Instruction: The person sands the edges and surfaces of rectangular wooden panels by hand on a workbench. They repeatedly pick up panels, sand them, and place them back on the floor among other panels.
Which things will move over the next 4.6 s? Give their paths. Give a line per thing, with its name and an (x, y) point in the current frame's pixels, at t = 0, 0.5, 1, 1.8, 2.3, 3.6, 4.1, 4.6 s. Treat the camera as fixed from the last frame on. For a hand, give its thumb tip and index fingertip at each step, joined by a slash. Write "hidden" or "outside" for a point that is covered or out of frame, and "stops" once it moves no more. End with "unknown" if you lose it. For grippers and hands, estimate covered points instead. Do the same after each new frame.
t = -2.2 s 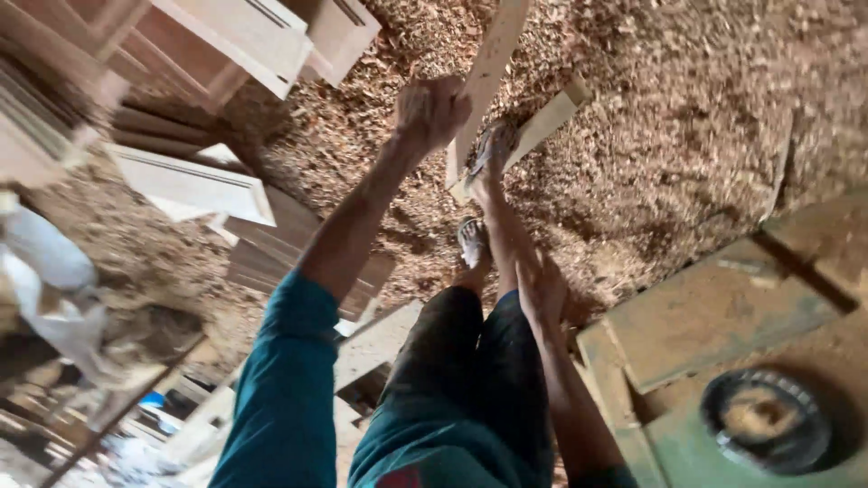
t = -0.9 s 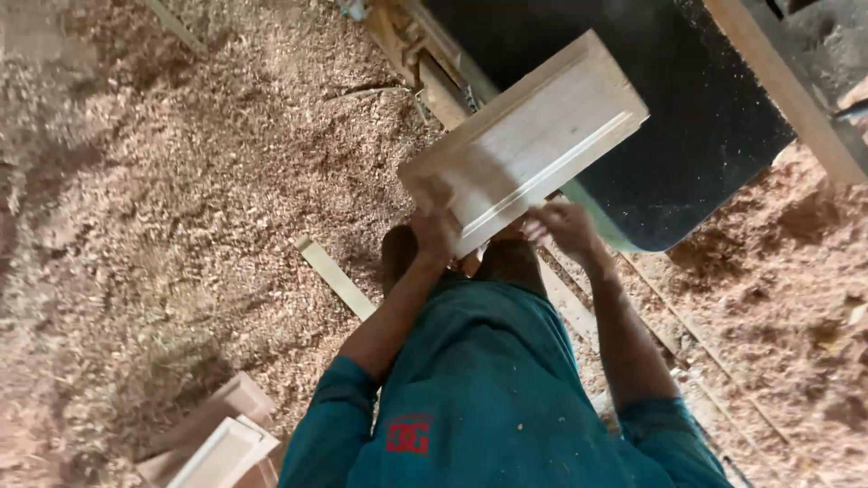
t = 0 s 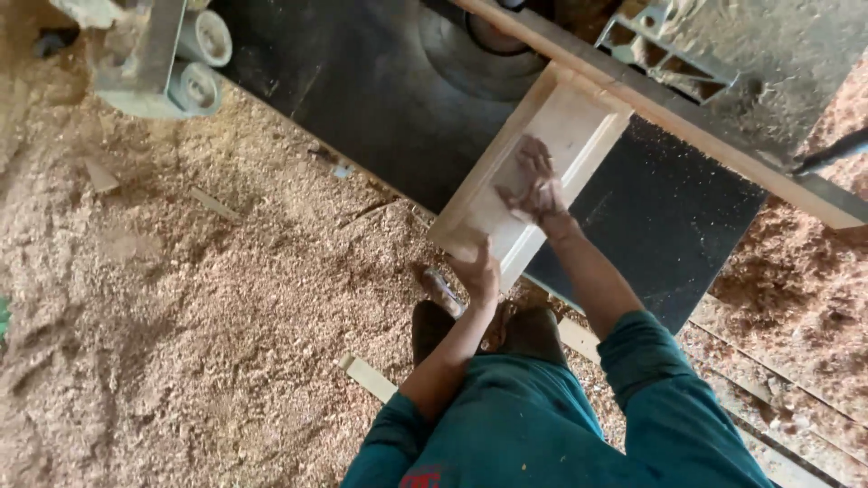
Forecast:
rectangular raised wooden panel: (532, 174) (492, 149) (465, 130) (446, 107) (427, 92) (564, 195) (541, 166) (499, 134)
left hand: (500, 242)/(469, 241) (453, 190)/(409, 207) (426, 181)/(393, 190) (403, 158)/(373, 167) (379, 151)/(353, 152) (501, 297)/(502, 257) (503, 218)/(460, 232) (451, 196)/(410, 200)
right hand: (500, 186)/(516, 151) (458, 165)/(476, 127) (433, 154)/(450, 111) (410, 134)/(428, 92) (394, 113)/(411, 74) (527, 211)/(547, 182) (501, 183)/(521, 142) (458, 149)/(479, 113)

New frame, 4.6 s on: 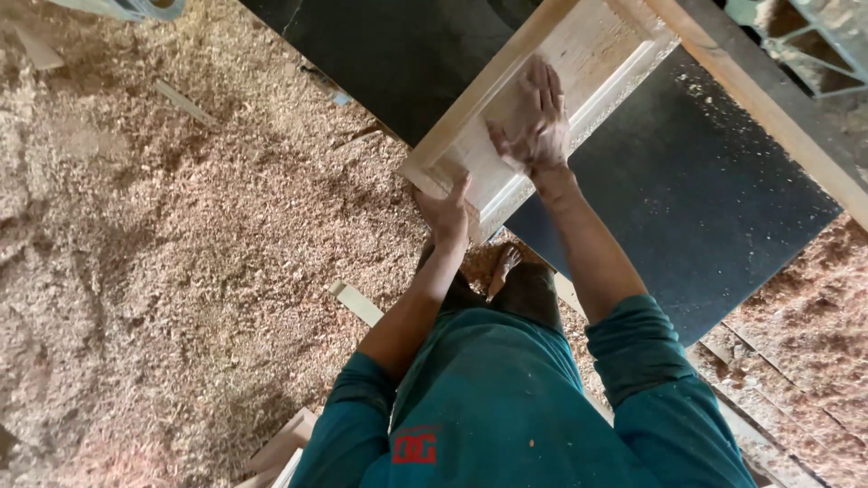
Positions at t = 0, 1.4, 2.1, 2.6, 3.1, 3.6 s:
rectangular raised wooden panel: (538, 102) (389, 50) (467, 149) (590, 244) (625, 239) (617, 183)
left hand: (469, 173)/(419, 164) (358, 75)/(319, 76) (422, 254)/(423, 236) (468, 268)/(464, 261) (539, 305)/(543, 297) (539, 262)/(531, 253)
right hand: (486, 115)/(517, 69) (376, 34)/outside (456, 204)/(442, 171) (575, 245)/(584, 232) (607, 205)/(622, 187) (563, 180)/(601, 143)

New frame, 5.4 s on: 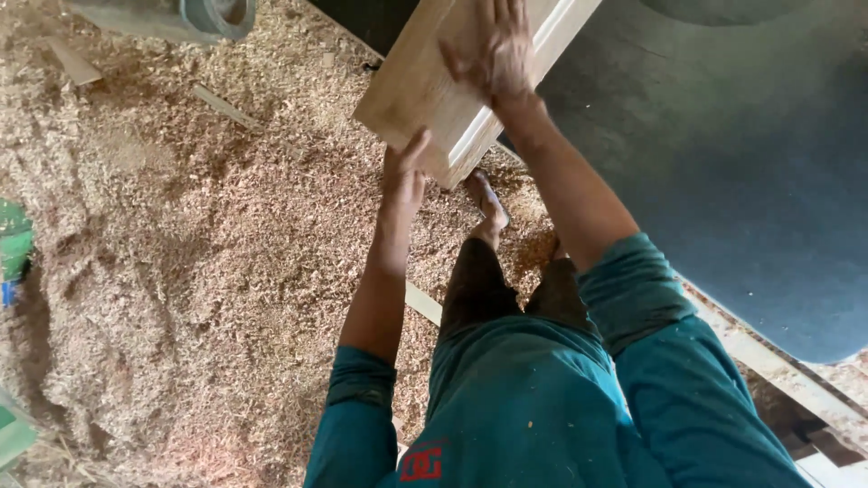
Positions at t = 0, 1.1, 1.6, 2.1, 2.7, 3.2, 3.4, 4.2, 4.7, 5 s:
rectangular raised wooden panel: (468, 61) (721, 139) (644, 84) (594, 47) (516, 0) (499, 85) (564, 169) (716, 167) (689, 119) (668, 89)
left hand: (430, 131)/(403, 103) (639, 287)/(567, 244) (555, 196)/(531, 188) (505, 160)/(485, 156) (455, 120)/(446, 116) (542, 251)/(538, 243) (441, 204)/(437, 209) (628, 250)/(612, 254) (592, 197)/(585, 213) (580, 182)/(543, 172)
right hand: (435, 34)/outside (653, 154)/(694, 121) (575, 108)/(610, 66) (523, 75)/(559, 24) (460, 15)/outside (468, 155)/(458, 97) (564, 238)/(540, 200) (671, 174)/(713, 139) (632, 125)/(681, 77) (603, 104)/(656, 48)

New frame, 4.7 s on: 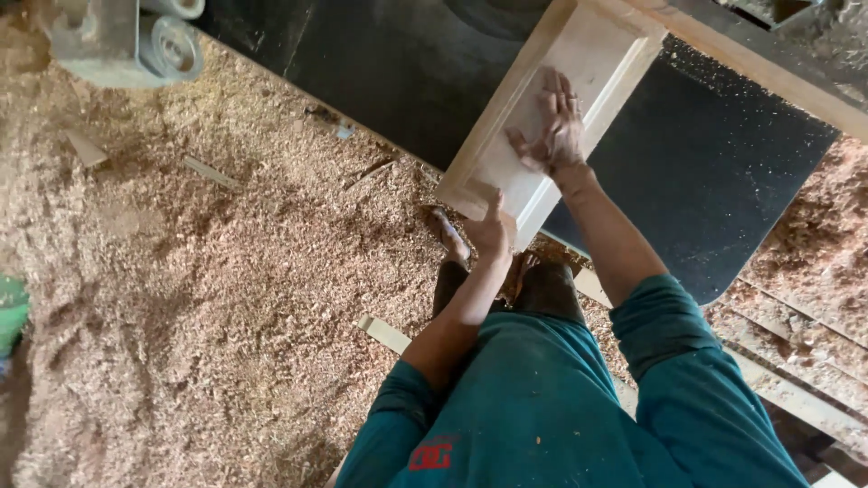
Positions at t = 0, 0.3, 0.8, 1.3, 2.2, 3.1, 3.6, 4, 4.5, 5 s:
rectangular raised wooden panel: (553, 119) (531, 98) (505, 86) (488, 83) (470, 83) (448, 83) (431, 77) (383, 73) (415, 143) (545, 174)
left hand: (498, 193)/(497, 209) (478, 177)/(455, 177) (453, 157)/(435, 170) (444, 150)/(425, 160) (425, 145)/(410, 155) (411, 134)/(399, 143) (401, 122)/(387, 129) (370, 98)/(356, 112) (378, 244)/(360, 232) (466, 285)/(432, 250)
right hand: (511, 128)/(537, 88) (485, 114)/(514, 69) (460, 94)/(494, 45) (450, 89)/(481, 44) (431, 81)/(462, 38) (418, 72)/(449, 32) (406, 58)/(435, 11) unknown

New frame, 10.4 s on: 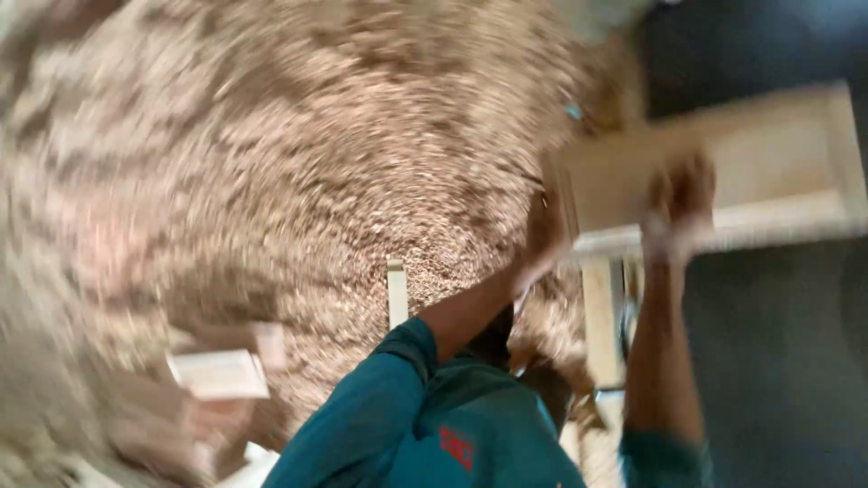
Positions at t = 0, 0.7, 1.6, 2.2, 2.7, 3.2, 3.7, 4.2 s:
rectangular raised wooden panel: (705, 169) (380, 316) (291, 453) outside stops
raised wooden panel with dark knot: (217, 374) (217, 374) (217, 374) hidden hidden hidden (277, 431) (242, 357)
left hand: (547, 183)/(564, 197) (414, 433)/(428, 423) outside (328, 449)/(337, 450) unknown
right hand: (666, 179)/(682, 173) (408, 391)/(406, 386) (288, 419)/(305, 417) (399, 390)/(423, 362) (415, 403)/(437, 380) (419, 401)/(443, 382) (265, 430)/(283, 430) (221, 439)/(226, 418)

